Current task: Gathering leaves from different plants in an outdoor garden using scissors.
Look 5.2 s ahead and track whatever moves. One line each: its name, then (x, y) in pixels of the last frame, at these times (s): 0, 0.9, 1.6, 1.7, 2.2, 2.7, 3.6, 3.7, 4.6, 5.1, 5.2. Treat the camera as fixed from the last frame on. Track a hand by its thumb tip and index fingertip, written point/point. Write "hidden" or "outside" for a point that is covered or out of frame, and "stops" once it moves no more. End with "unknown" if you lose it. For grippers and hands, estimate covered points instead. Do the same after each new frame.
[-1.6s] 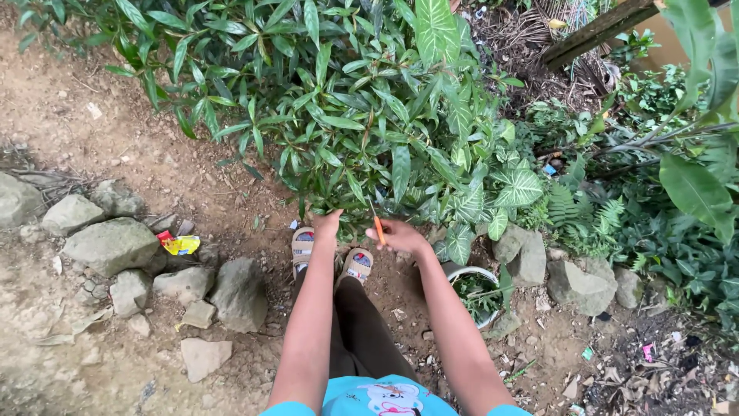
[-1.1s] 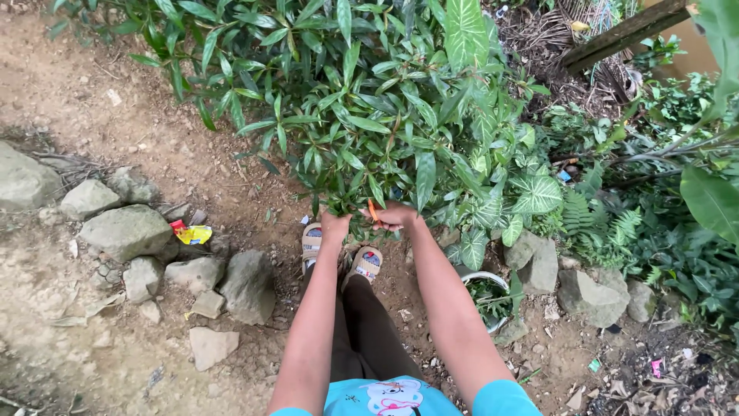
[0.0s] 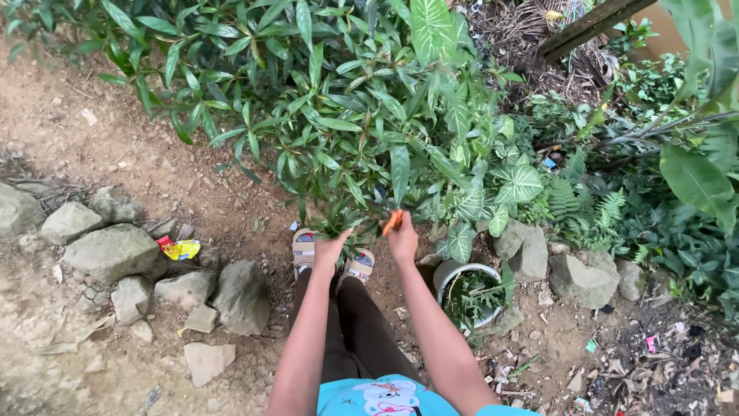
orange-handled scissors: (394, 220) (390, 236) (382, 224) (382, 225) (379, 227) (373, 232) (393, 275) (407, 290) (488, 346) (487, 321) (488, 306)
bunch of cut green leaves: (338, 225) (364, 238) (360, 241) (361, 240) (357, 239) (347, 241) (369, 262) (384, 277) (489, 315) hidden hidden
left hand: (352, 229)/(338, 221) (370, 218)/(363, 210) (368, 223)/(359, 217) (368, 223)/(359, 218) (363, 222)/(357, 218) (354, 225)/(349, 223) (380, 275)/(377, 263) (395, 287)/(392, 274) (485, 333)/(482, 299) (472, 303)/(469, 295) (466, 292)/(465, 283)
right hand: (384, 222)/(396, 213) (380, 237)/(385, 231) (370, 225)/(372, 230) (371, 224)/(372, 228) (370, 227)/(370, 235) (365, 229)/(364, 232) (383, 274)/(386, 265) (397, 286)/(399, 280) (491, 336)/(485, 337) (488, 312)/(486, 312) (486, 298)/(486, 296)

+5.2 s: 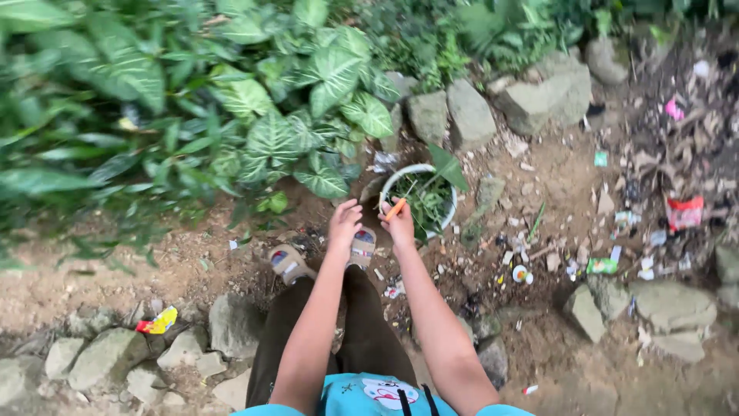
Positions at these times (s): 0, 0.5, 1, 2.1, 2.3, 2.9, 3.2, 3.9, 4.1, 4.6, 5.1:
orange-handled scissors: (396, 208) (278, 200) (255, 209) (195, 229) (183, 217) (178, 206) (176, 207) (136, 217) (139, 216) (130, 215) (130, 209)
small handful of leaf sprigs: hidden hidden hidden hidden hidden (159, 226) (163, 224) (99, 233) (106, 213) (101, 220) (105, 223)
left hand: (358, 211)/(357, 201) (211, 184)/(203, 179) (206, 188)/(208, 181) (169, 210)/(168, 210) (166, 219)/(166, 217) (161, 223)/(161, 221) (163, 220)/(163, 220) (102, 230)/(96, 226) (107, 205)/(102, 207) (103, 216)/(99, 212) (107, 217)/(104, 215)
right hand: (385, 203)/(393, 198) (259, 201)/(268, 187) (235, 214)/(247, 200) (174, 242)/(198, 232) (160, 230)/(193, 220) (159, 219)/(186, 215) (159, 223)/(186, 215) (112, 233)/(142, 220) (118, 232)/(145, 219) (102, 229)/(140, 217) (107, 225)/(137, 215)

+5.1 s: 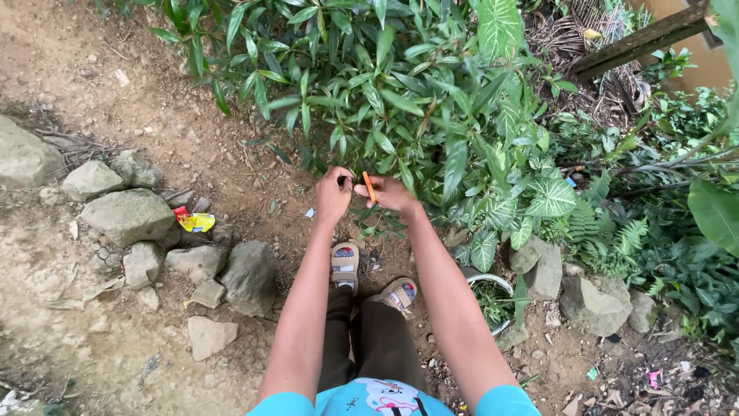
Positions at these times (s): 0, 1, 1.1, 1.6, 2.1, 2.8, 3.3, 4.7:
orange-handled scissors: (368, 186) (368, 208) (367, 207) (366, 209) (364, 208) (365, 207) (397, 229) (377, 212)
small handful of leaf sprigs: (343, 180) hidden hidden (337, 187) (335, 185) (339, 192) (375, 215) (357, 218)
left hand: (349, 178)/(349, 175) (355, 179)/(328, 168) (355, 184)/(335, 166) (344, 184)/(343, 183) (343, 181)/(342, 182) (346, 190)/(343, 189) (388, 213)/(374, 208) (360, 213)/(350, 206)
right hand: (354, 188)/(357, 188) (354, 207)/(360, 213) (353, 206)/(359, 210) (352, 203)/(357, 214) (352, 202)/(350, 215) (351, 207)/(354, 212) (385, 227)/(386, 232) (363, 205)/(371, 222)

